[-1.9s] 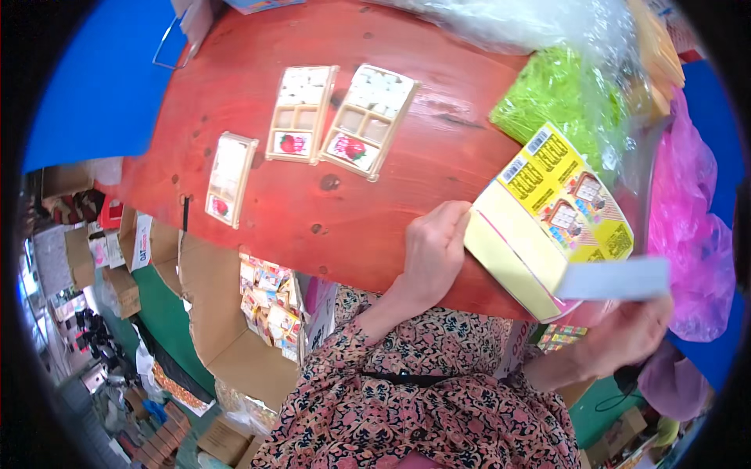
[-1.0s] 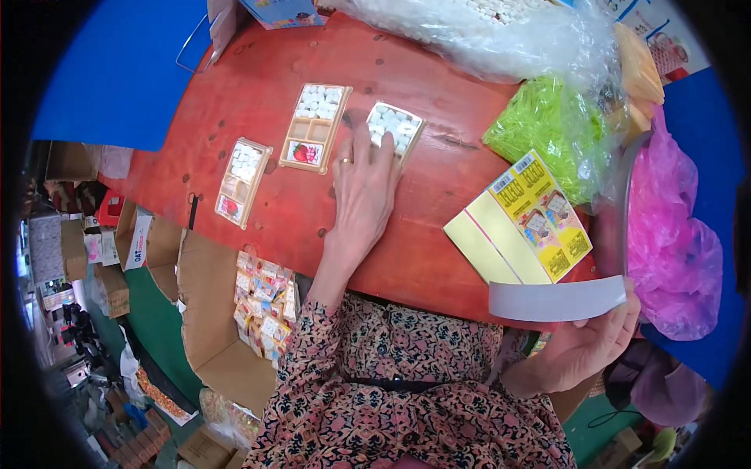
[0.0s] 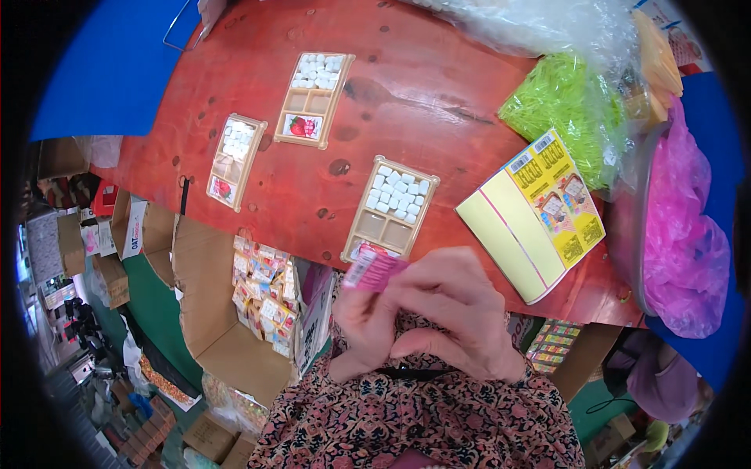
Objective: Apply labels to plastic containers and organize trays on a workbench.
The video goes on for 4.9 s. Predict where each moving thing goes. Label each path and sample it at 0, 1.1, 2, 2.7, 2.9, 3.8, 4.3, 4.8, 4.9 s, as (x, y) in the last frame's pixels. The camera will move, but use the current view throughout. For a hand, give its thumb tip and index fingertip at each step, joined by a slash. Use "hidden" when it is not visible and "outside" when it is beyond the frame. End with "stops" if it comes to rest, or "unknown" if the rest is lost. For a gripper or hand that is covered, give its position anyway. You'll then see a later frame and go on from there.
beige tray of white candies: (390, 216) (390, 216) (382, 224) (352, 258) (344, 255) (403, 341) (417, 339) (427, 326) (429, 323)
pink label strip: (378, 271) (383, 231) (378, 239) (356, 272) (351, 273) (395, 315) (398, 323) (413, 313) (415, 311)
left hand: (403, 290)/(403, 267) (356, 216)/(350, 214) (353, 233)/(344, 231) (332, 282)/(324, 265) (324, 285)/(313, 269) (349, 346)/(353, 334) (382, 342)/(385, 323) (400, 334)/(398, 316) (403, 333)/(400, 315)
right hand: (400, 333)/(396, 292) (416, 235)/(427, 211) (407, 239)/(421, 211) (382, 262)/(400, 217) (392, 264)/(418, 239) (403, 330)/(404, 312) (408, 343)/(411, 333) (415, 339)/(432, 331) (416, 337)/(434, 329)

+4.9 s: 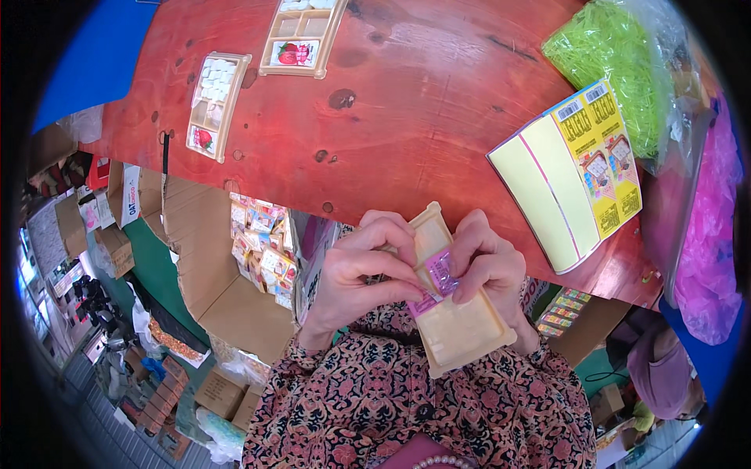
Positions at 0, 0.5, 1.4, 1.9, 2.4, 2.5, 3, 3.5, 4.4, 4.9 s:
beige tray of white candies: (451, 295) (442, 297) (439, 294) (442, 294) (443, 304) (433, 302) (272, 270) (276, 269) hidden hidden
pink label strip: (434, 279) (421, 288) (421, 283) (419, 280) (430, 286) (402, 284) (298, 274) hidden hidden hidden
stack of label backing sheets: (568, 176) (568, 176) (568, 176) (568, 176) (568, 176) (568, 176) (568, 176) (568, 176) (562, 172) (534, 187)
yellow label strip: (593, 169) (593, 169) (593, 169) (593, 169) (593, 169) (593, 169) (593, 169) (593, 169) (588, 168) (549, 183)
yellow label strip: (617, 154) (617, 154) (617, 154) (617, 154) (617, 154) (617, 154) (617, 154) (617, 154) (615, 152) (577, 164)
left hand: (418, 305)/(416, 283) (419, 288)/(413, 272) (425, 270)/(412, 260) (404, 274)/(396, 244) (423, 308)/(421, 276) (411, 318)/(416, 284) (282, 286)/(271, 262) (296, 258)/(287, 257) (226, 237)/(222, 221) (504, 171)/(508, 122)
right hand: (434, 310)/(456, 302) (427, 307)/(445, 300) (425, 301)/(446, 294) (437, 297)/(449, 292) (423, 291)/(423, 267) (410, 296)/(406, 268) (408, 268)/(402, 221) (411, 248)/(400, 224) (626, 183)/(642, 169) (581, 186)/(603, 180)

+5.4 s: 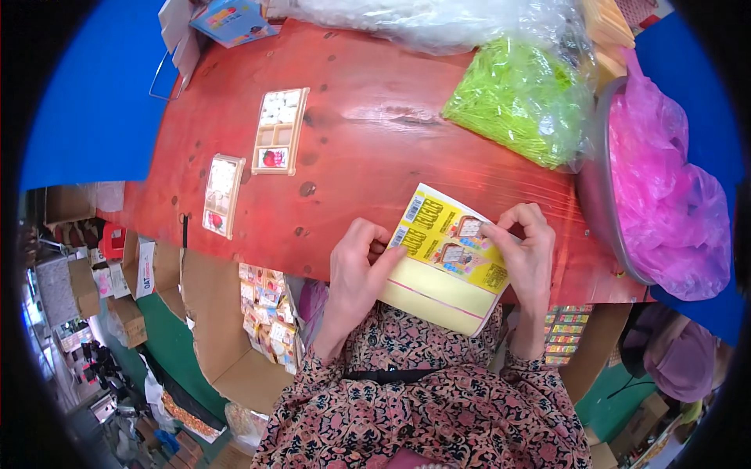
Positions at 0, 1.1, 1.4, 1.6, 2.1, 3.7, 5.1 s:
stack of label backing sheets: (446, 258) (463, 255) (463, 254) (462, 253) (465, 254) (459, 253) (467, 226)
yellow label strip: (452, 254) (440, 238) (438, 238) (436, 235) (436, 235) (429, 240) (598, 265)
yellow label strip: (467, 229) (477, 214) (476, 212) (474, 211) (477, 212) (466, 213) (481, 194)
left hand: (396, 250)/(390, 237) (417, 264)/(421, 255) (418, 263)/(420, 256) (418, 260)/(419, 253) (421, 260)/(421, 255) (411, 263)/(414, 255) (391, 226)/(397, 225)
right hand: (490, 229)/(506, 230) (435, 263)/(433, 251) (438, 260)/(435, 250) (437, 258)/(434, 245) (437, 252)/(437, 243) (434, 265)/(429, 250) (650, 289)/(650, 268)

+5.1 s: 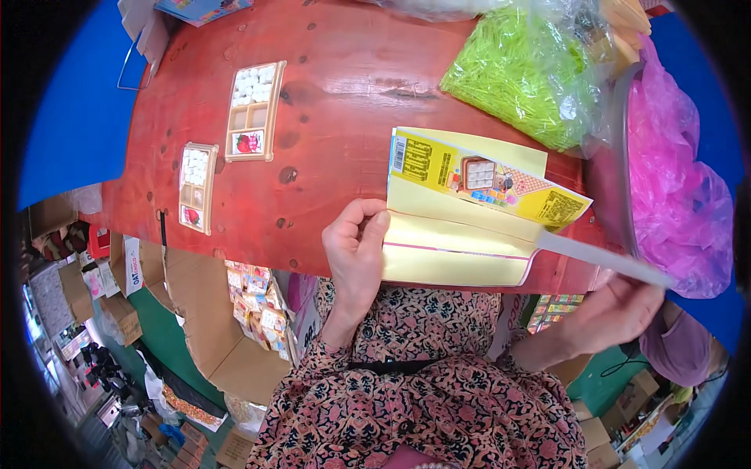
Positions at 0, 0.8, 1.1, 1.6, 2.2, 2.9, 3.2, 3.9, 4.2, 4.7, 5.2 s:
beige tray of white candies: (253, 111) (243, 120) (296, 170) (316, 209) (316, 209) (316, 209) (318, 209) (303, 263) (287, 269) (279, 271) (332, 344)
stack of label backing sheets: (469, 213) (475, 186) stops
yellow label strip: (606, 259) (546, 271) (513, 304) (440, 291) (317, 264) (315, 224) (318, 223) (307, 277) (299, 283) (285, 293) (334, 315)
yellow label strip: (486, 179) (496, 141) stops
left hand: (384, 214)/(390, 212) (263, 127)/(236, 105) (315, 193)/(279, 165) (396, 316)/(346, 256) (292, 273)/(296, 249) (292, 223)/(289, 220) (296, 221)/(290, 220) (297, 283)/(290, 270) (290, 293)/(274, 272) (281, 304)/(252, 271) (305, 366)/(307, 336)
right hand: (656, 288)/(657, 266) (631, 286)/(615, 283) (608, 298)/(587, 293) (473, 298)/(457, 302) (370, 276)/(364, 238) (346, 225)/(353, 208) (349, 222)/(356, 204) (328, 270)/(330, 246) (318, 276)/(322, 239) (319, 288)/(322, 274) (341, 329)/(331, 308)

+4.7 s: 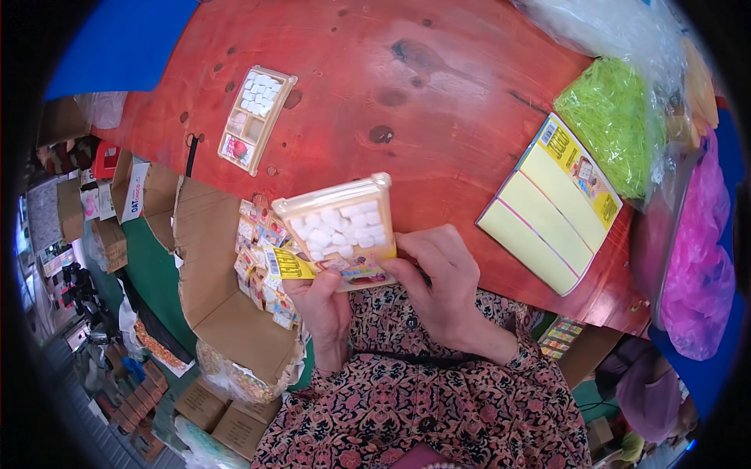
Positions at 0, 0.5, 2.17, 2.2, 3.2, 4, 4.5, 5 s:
beige tray of white candies: (343, 237) (399, 332) (429, 299) (430, 299) (423, 293) (265, 314) (257, 283) hidden
yellow label strip: (340, 263) (403, 299) (422, 294) (423, 294) (377, 302) (268, 314) hidden hidden
left hand: (332, 274)/(298, 228) (358, 351)/(366, 317) (423, 286)/(407, 266) (422, 286)/(405, 266) (398, 302)/(392, 271) (251, 314)/(259, 311) (263, 290)/(260, 294) (265, 289)/(263, 288)
right hand: (385, 266)/(397, 251) (402, 315)/(400, 291) (421, 291)/(440, 269) (421, 291)/(440, 269) (415, 287)/(420, 245) (422, 263)/(415, 239) (417, 265)/(408, 248) (540, 247)/(546, 233)

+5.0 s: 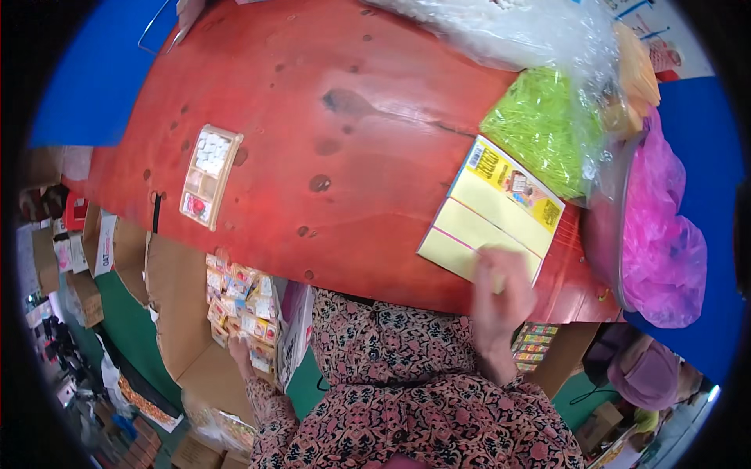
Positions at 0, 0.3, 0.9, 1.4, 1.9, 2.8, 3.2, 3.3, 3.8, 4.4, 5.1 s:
stack of label backing sheets: (493, 213) (486, 220) (440, 272) (431, 278) (420, 299) (463, 293) (463, 303) (463, 303) (462, 306) (460, 306) (454, 286)
yellow label strip: (516, 185) (510, 189) (442, 250) (445, 246) (433, 267) (486, 273) (487, 281) (486, 282) (484, 288) (482, 289) (525, 281)
left hand: (241, 332)/(239, 331) (198, 308)/(199, 300) (382, 268)/(379, 256) (383, 251)/(380, 250) (361, 302)/(347, 286) (434, 294)/(435, 288) (437, 303)/(435, 292) (437, 303)/(435, 294) (433, 308)/(435, 298) (432, 308)/(435, 299) (422, 279)/(422, 270)
right hand: (487, 264)/(490, 250) (516, 230)/(541, 205) (465, 282)/(486, 249) (458, 270)/(482, 230) (446, 288)/(466, 256) (444, 289)/(450, 265) (449, 297)/(449, 277) (450, 296)/(450, 278) (451, 302)/(448, 287) (451, 295)/(449, 286) (561, 264)/(554, 259)

